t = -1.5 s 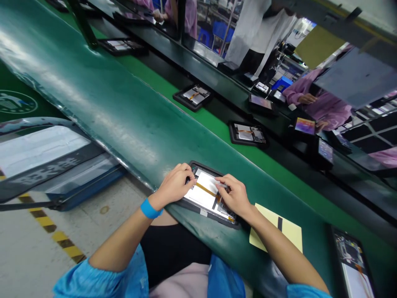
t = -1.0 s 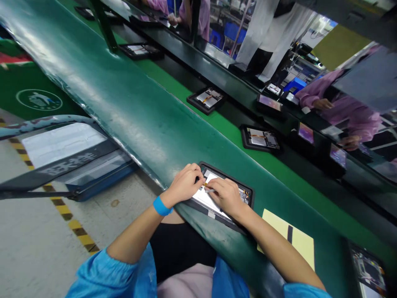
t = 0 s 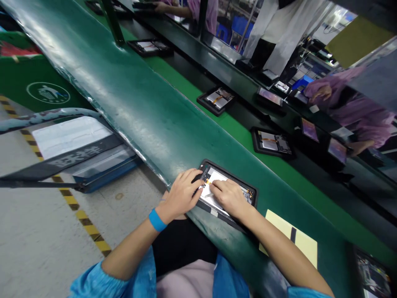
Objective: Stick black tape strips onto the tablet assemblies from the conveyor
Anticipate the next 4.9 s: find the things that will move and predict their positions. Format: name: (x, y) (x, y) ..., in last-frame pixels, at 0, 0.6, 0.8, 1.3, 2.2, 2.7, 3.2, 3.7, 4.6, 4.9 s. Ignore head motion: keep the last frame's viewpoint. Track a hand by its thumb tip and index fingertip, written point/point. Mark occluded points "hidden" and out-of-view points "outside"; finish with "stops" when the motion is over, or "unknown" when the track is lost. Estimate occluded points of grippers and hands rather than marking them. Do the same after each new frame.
metal tweezers: (210, 195) (209, 194) (209, 194) (210, 195) (213, 195) (213, 196) (213, 196) (212, 196) (300, 223) (320, 257)
left hand: (201, 187)/(205, 185) (201, 193)/(208, 183) (202, 193)/(207, 183) (201, 193)/(207, 183) (202, 193)/(207, 183) (201, 194)/(207, 184) (200, 193)/(207, 184) (201, 192)/(207, 183) (207, 195)/(213, 185) (260, 249)/(263, 235)
right hand: (212, 188)/(211, 188) (213, 187)/(214, 192) (213, 188)/(214, 192) (212, 188)/(213, 192) (212, 191)/(210, 184) (211, 194)/(209, 185) (211, 194)/(208, 185) (211, 195)/(208, 185) (291, 217)/(288, 218) (309, 247)/(306, 253)

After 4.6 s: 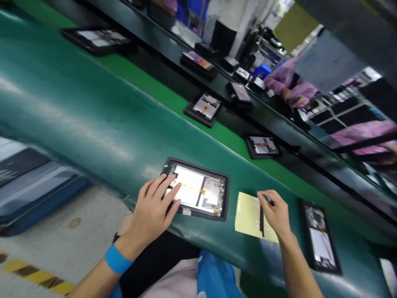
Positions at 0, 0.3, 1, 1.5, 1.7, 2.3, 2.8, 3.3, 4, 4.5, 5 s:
metal tweezers: (267, 199) (285, 222) (273, 218) (261, 209) (259, 209) (258, 206) (260, 206) (262, 207) (261, 205) (267, 209) (268, 210)
left hand: (177, 198)/(183, 185) (236, 235)/(238, 220) (257, 252)/(256, 231) (257, 231)/(254, 210) (257, 231)/(254, 209) (255, 230)/(254, 209) (256, 232)/(254, 210) (256, 232)/(254, 209) (256, 231)/(255, 210) stops
right hand: (260, 196)/(258, 197) (276, 216)/(275, 222) (269, 215)/(265, 214) (262, 208)/(255, 204) (261, 209)/(253, 204) (260, 207)/(253, 204) (259, 206)/(254, 205) (260, 205)/(255, 205) (263, 207)/(259, 208) (268, 210)/(264, 210) (266, 207)/(264, 209)

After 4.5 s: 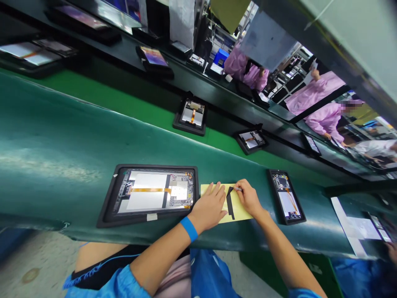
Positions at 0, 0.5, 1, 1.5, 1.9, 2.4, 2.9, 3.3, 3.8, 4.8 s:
short black tape strip: (230, 190) (230, 190) (230, 190) (228, 193) (228, 191) (229, 190) (236, 179) (227, 183) (206, 191) (201, 191)
metal tweezers: (237, 188) (237, 188) (236, 185) (237, 186) (238, 186) (238, 184) (241, 175) (238, 174) (220, 179) (218, 177)
left hand: (228, 212)/(227, 193) (227, 213)/(228, 194) (225, 214)/(231, 196) (226, 214)/(229, 197) (226, 214)/(229, 197) (226, 214)/(229, 197) (226, 214)/(229, 198) (214, 194)/(217, 180) (202, 193)/(206, 192) (197, 195)/(200, 198)
right hand: (238, 189)/(235, 190) (235, 186)/(234, 189) (233, 185)/(232, 188) (229, 189)/(233, 189) (230, 188)/(233, 186) (229, 186)/(232, 182) (233, 177)/(237, 173) (229, 181)/(231, 173) (208, 188)/(213, 177) (203, 186)/(210, 174)

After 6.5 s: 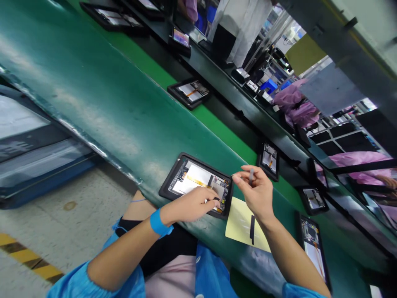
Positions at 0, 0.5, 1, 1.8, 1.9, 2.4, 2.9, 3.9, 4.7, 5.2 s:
tablet assembly in black tray: (197, 185) (197, 185) (197, 185) (197, 185) (197, 185) (197, 185) (197, 185) (211, 168) (301, 162) (301, 162)
tablet assembly in black tray: (269, 159) (269, 159) (269, 159) (269, 159) (269, 159) (269, 159) (269, 159) (269, 159) (269, 159) (331, 186)
short black tape strip: (233, 179) (194, 182) (192, 181) (183, 172) (182, 176) (183, 177) (186, 175) hidden hidden hidden
metal tweezers: (251, 175) (209, 175) (211, 171) (195, 171) (193, 176) (194, 174) (194, 172) (201, 186) (270, 170) (282, 185)
left hand: (219, 201)/(217, 210) (193, 185)/(195, 186) (188, 180)/(189, 186) (167, 176)/(172, 174) (162, 177)/(167, 174) (171, 188)/(177, 182) (179, 190)/(184, 177) (166, 173)/(174, 156) unknown
right hand: (232, 178)/(238, 171) (197, 182)/(201, 171) (196, 179)/(198, 174) (183, 173)/(189, 179) (181, 178)/(187, 185) (187, 174)/(189, 179) (189, 173)/(191, 178) (197, 189)/(205, 170) (269, 173)/(279, 166) (282, 187)/(287, 182)

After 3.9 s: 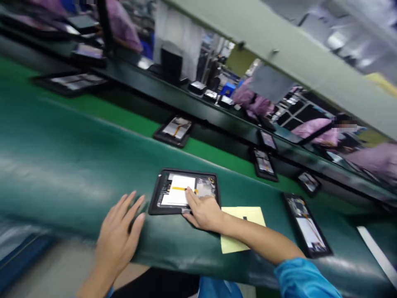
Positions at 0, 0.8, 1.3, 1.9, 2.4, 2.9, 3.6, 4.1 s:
tablet assembly in black tray: (185, 193) (257, 157) stops
tablet assembly in black tray: (264, 163) (264, 163) (270, 165) (220, 169) (132, 174) (137, 170) (93, 172) (93, 172)
tablet assembly in black tray: (175, 130) (175, 130) (175, 130) (175, 130) (175, 130) (194, 140) (168, 197) (161, 207)
metal tweezers: (186, 211) (249, 166) (264, 175) (234, 158) (167, 162) (199, 154) (187, 186) (172, 230)
right hand: (183, 217)/(185, 192) (249, 169)/(255, 160) (265, 177)/(267, 170) (231, 158)/(236, 144) (170, 165)/(164, 149) (201, 156)/(198, 146) (158, 238)/(140, 213) (171, 233)/(158, 224)

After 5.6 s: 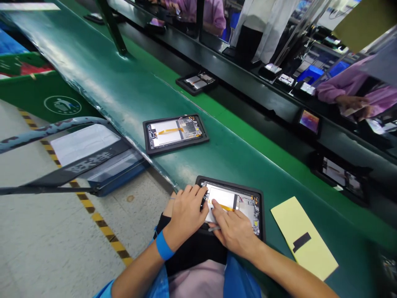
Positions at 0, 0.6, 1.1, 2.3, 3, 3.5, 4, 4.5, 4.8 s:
left hand: (203, 198)/(206, 190) (202, 218)/(209, 204) (204, 218)/(208, 204) (206, 219)/(207, 204) (206, 223)/(207, 206) (207, 222)/(207, 205) (206, 221)/(208, 205) (206, 222)/(209, 205) (199, 211)/(205, 201)
right hand: (212, 226)/(210, 209) (213, 225)/(209, 211) (213, 224)/(211, 210) (215, 224)/(210, 208) (217, 226)/(209, 209) (217, 225)/(209, 202) (219, 220)/(213, 197) stops

